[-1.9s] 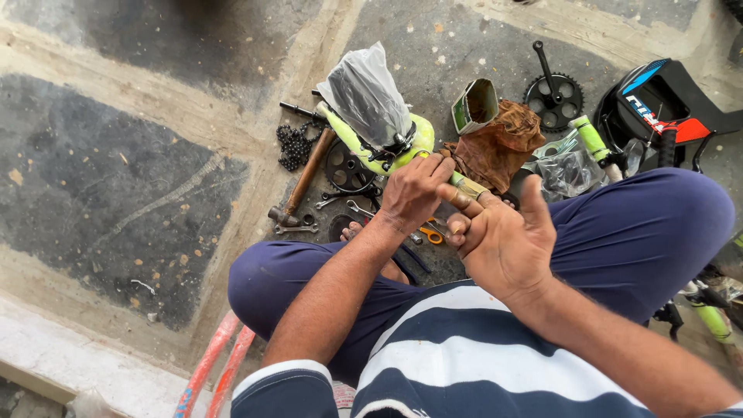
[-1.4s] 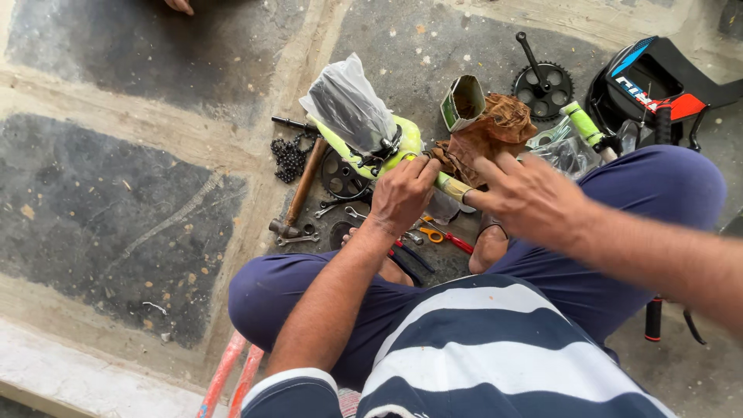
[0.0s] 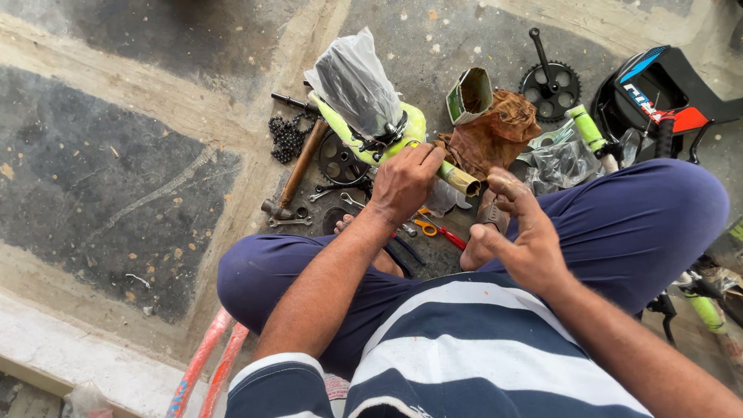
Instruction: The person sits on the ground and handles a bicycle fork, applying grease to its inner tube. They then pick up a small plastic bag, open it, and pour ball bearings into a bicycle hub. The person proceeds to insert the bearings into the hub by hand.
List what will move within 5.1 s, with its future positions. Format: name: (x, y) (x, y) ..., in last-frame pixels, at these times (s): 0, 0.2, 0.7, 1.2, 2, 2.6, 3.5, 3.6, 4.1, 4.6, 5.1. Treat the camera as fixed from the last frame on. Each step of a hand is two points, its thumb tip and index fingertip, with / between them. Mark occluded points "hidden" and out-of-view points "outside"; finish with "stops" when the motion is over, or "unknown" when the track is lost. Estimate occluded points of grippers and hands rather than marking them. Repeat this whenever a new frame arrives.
left hand: (432, 166)/(439, 150) (434, 163)/(441, 148) (442, 174)/(441, 133) (446, 169)/(438, 128) (451, 160)/(441, 117) (453, 157)/(442, 114) (454, 158)/(444, 115) (455, 156)/(444, 115) (456, 154)/(447, 116) (453, 159)/(447, 120) (448, 161)/(444, 119)
right hand: (475, 228)/(489, 178) (463, 219)/(486, 154) (479, 211)/(462, 182) (489, 214)/(465, 180) (463, 236)/(488, 182) (498, 220)/(528, 148) (493, 208)/(511, 172) (496, 206)/(501, 176) (477, 186)/(467, 162) (491, 197)/(480, 167) (478, 224)/(495, 189)

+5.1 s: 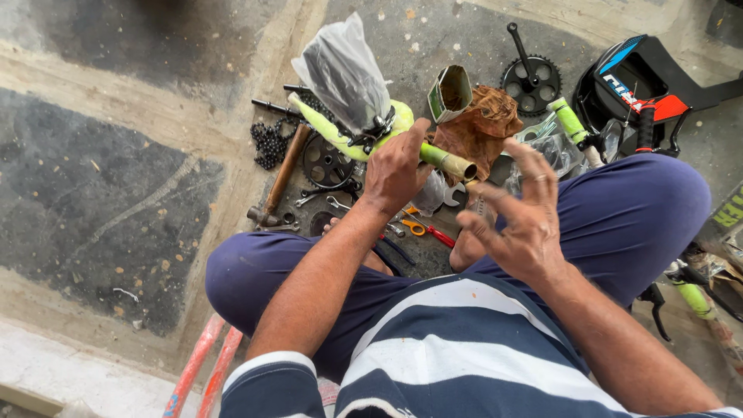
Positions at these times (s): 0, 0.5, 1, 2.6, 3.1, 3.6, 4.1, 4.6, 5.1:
neon green bicycle fork with wrapped mudguard: (369, 144) (369, 142) (367, 140) hidden (100, 339) (166, 265) (168, 253) (150, 261) (140, 260)
left hand: (431, 160)/(423, 118) (433, 158)/(422, 117) (431, 158)/(425, 138) unknown
right hand: (462, 222)/(477, 187) (462, 227)/(472, 172) (465, 223)/(472, 182) (497, 134)/(487, 108) (495, 141)/(475, 108) (511, 155)/(490, 114) (483, 193)/(496, 139) (435, 109)/(489, 40) (441, 105)/(470, 26)

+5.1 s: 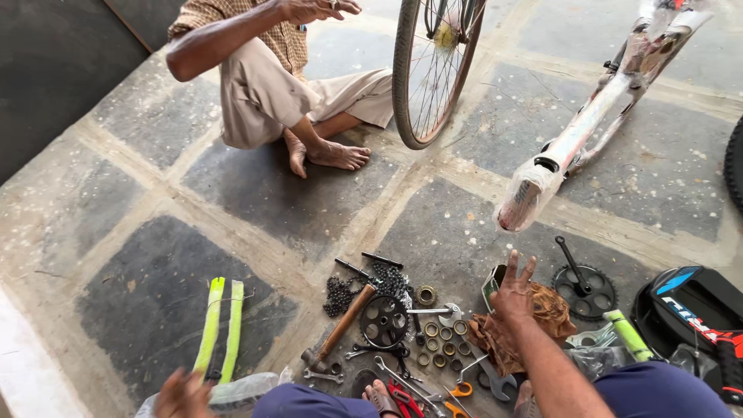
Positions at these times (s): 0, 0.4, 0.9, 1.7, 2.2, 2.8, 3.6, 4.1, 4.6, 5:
cut-open white and green grease container: (495, 287) (475, 306) (454, 308) (447, 302) (456, 310) (455, 311) (470, 326) (479, 342) (476, 338) (470, 328)
left hand: (191, 371)/(176, 363) (467, 350)/(423, 284) (465, 334)/(420, 290) (444, 322)/(426, 283) (447, 331)/(436, 289) (449, 330)/(433, 289) (446, 331)/(468, 303) (455, 343)/(482, 316) (457, 355)/(470, 312) (471, 352)/(448, 300)
right hand: (493, 292)/(521, 235) (471, 309)/(500, 239) (469, 363)/(513, 281) (472, 415)/(492, 330) (500, 374)/(488, 331) (536, 352)/(480, 324) (522, 363)/(502, 346) (538, 357)/(516, 351) (538, 359)/(507, 333) outside/(500, 346)

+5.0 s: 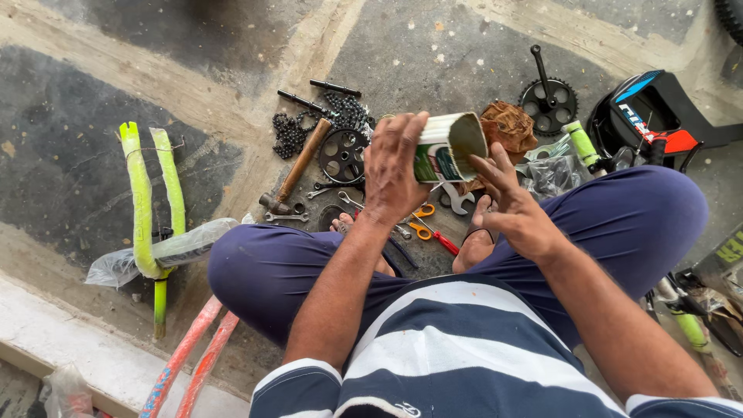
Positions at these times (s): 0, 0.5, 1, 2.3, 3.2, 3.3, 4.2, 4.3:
cut-open white and green grease container: (441, 147) (426, 133) (442, 146) (423, 128) (437, 133) (431, 130) (351, 126) (363, 128)
brown cloth rag: (504, 132) (504, 132) (504, 132) (504, 132) (504, 132) (504, 132) (487, 146) (484, 150)
left hand: (441, 172)/(422, 115) (424, 168)/(395, 108) (427, 179)/(406, 114) (425, 162)/(390, 103) (430, 160)/(398, 104) (430, 155)/(388, 99) (390, 157)/(316, 121) (394, 157)/(324, 119)
right hand: (482, 223)/(471, 162) (475, 204)/(476, 149) (478, 184)/(465, 148) (577, 211)/(507, 134) (558, 214)/(527, 122) (537, 210)/(520, 125) (459, 159)/(492, 115) (468, 159)/(478, 132)

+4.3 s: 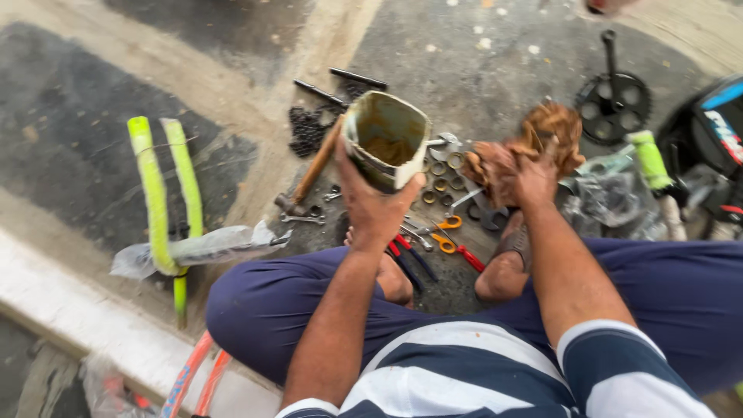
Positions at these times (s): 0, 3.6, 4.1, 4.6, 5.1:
cut-open white and green grease container: (384, 142) outside hidden hidden hidden
brown cloth rag: (525, 153) hidden (391, 171) (425, 170) (417, 147)
left hand: (418, 175)/(340, 130) outside outside (404, 176)/(396, 145) (425, 133)/(431, 124)

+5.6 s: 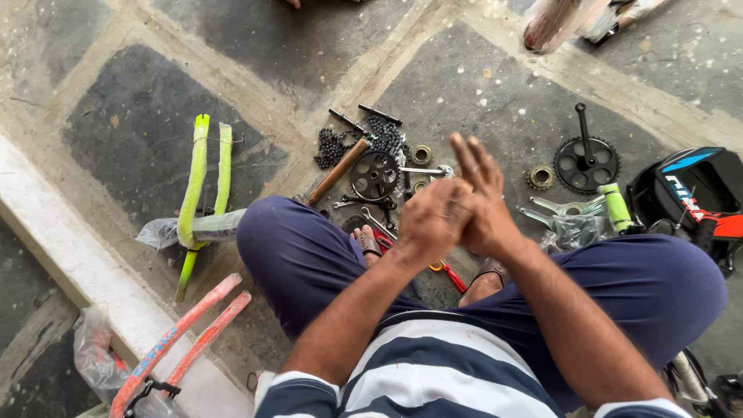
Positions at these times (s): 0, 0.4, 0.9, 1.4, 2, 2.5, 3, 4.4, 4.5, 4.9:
brown cloth rag: (457, 200) (419, 159) (402, 243) (454, 208) (452, 197) (442, 206) (439, 174) (439, 157) (435, 162) (403, 167)
left hand: (461, 195)/(455, 183) (398, 173)/(426, 168) (455, 196)/(450, 194) (495, 253)/(510, 244) (483, 221)/(491, 205) (450, 189)/(447, 196) (404, 156)/(424, 148) (418, 158)/(434, 148) (420, 164)/(431, 154) (374, 147)/(394, 135)
right hand: (444, 206)/(444, 176) (437, 228)/(429, 210) (429, 258)/(409, 244) (436, 245)/(424, 229) (431, 232)/(424, 214) (421, 249)/(412, 246) (415, 251)/(429, 174) (437, 185)/(445, 176) (425, 201)/(427, 181) (428, 219)/(421, 183)

